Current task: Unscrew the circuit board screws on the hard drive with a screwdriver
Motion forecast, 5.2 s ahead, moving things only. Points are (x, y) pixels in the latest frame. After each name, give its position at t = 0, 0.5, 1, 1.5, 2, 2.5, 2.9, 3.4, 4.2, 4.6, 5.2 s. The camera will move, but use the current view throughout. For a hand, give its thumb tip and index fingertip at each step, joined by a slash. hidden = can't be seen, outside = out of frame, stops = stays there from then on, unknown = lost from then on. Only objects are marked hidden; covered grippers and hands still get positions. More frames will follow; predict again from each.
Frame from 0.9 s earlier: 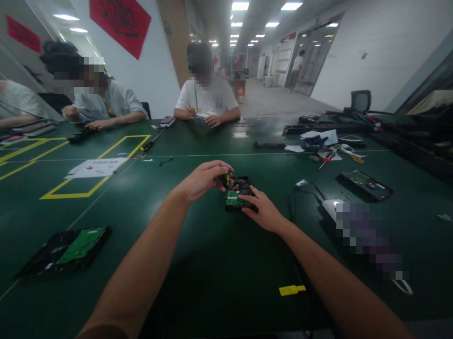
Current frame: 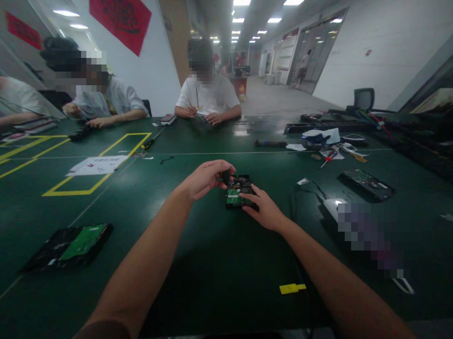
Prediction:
black and yellow screwdriver: (226, 178) (226, 176) (226, 176) (225, 175) (224, 174) (223, 173) (223, 172) (223, 173) (221, 171) stops
left hand: (230, 166)/(234, 170) (228, 164)/(234, 170) (229, 164)/(234, 169) (228, 163)/(233, 169) (227, 161)/(233, 167) (226, 160)/(231, 165) (224, 159)/(230, 164) (225, 160)/(230, 165) (222, 159)/(228, 164) stops
right hand: (246, 208)/(241, 195) (246, 208)/(241, 195) (246, 208)/(241, 195) (246, 208)/(241, 195) (246, 209)/(241, 195) (256, 194)/(255, 184) (273, 188)/(270, 188) (267, 193)/(266, 195) (239, 200)/(239, 200) (236, 199)/(238, 200) (245, 188)/(244, 190)

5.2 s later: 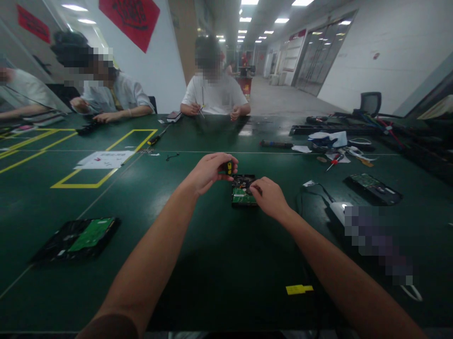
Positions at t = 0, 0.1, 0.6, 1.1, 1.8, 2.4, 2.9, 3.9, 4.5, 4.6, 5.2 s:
black and yellow screwdriver: (229, 169) (229, 169) (228, 169) (221, 159) (218, 159) (226, 163) (229, 169) (228, 169) (229, 172) stops
hard drive with green circuit board: (245, 191) (245, 191) (246, 191) (238, 198) (232, 201) (239, 205) stops
left hand: (232, 156)/(237, 162) (232, 156)/(238, 162) (231, 156)/(236, 162) (222, 146)/(227, 151) (219, 145)/(224, 150) (235, 163)/(233, 159) (238, 168)/(236, 164) (236, 169)/(235, 163) (238, 173)/(236, 167) (239, 174)/(237, 168) (234, 172)/(238, 162)
right hand: (252, 187)/(251, 190) (258, 182)/(255, 181) (256, 176)/(250, 173) (261, 192)/(255, 185) (236, 217)/(229, 191) (242, 220)/(241, 196) stops

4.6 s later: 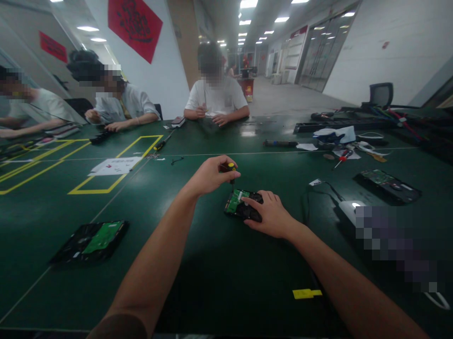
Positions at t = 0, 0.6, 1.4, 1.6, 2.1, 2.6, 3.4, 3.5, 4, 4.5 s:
left hand: (240, 175)/(238, 169) (235, 173)/(239, 163) (236, 165)/(240, 166) (233, 164)/(239, 166) stops

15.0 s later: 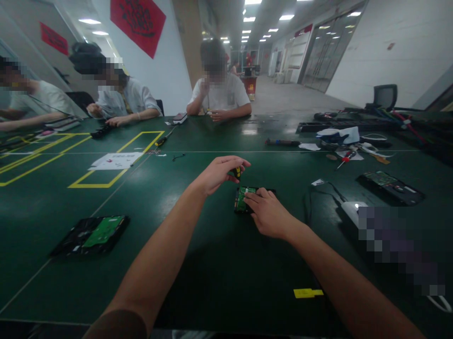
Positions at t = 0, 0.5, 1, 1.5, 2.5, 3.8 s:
right hand: (252, 215)/(242, 199) (265, 213)/(244, 199) (256, 212)/(246, 198) (258, 211)/(246, 199) (260, 213)/(247, 198) (261, 214)/(246, 198)

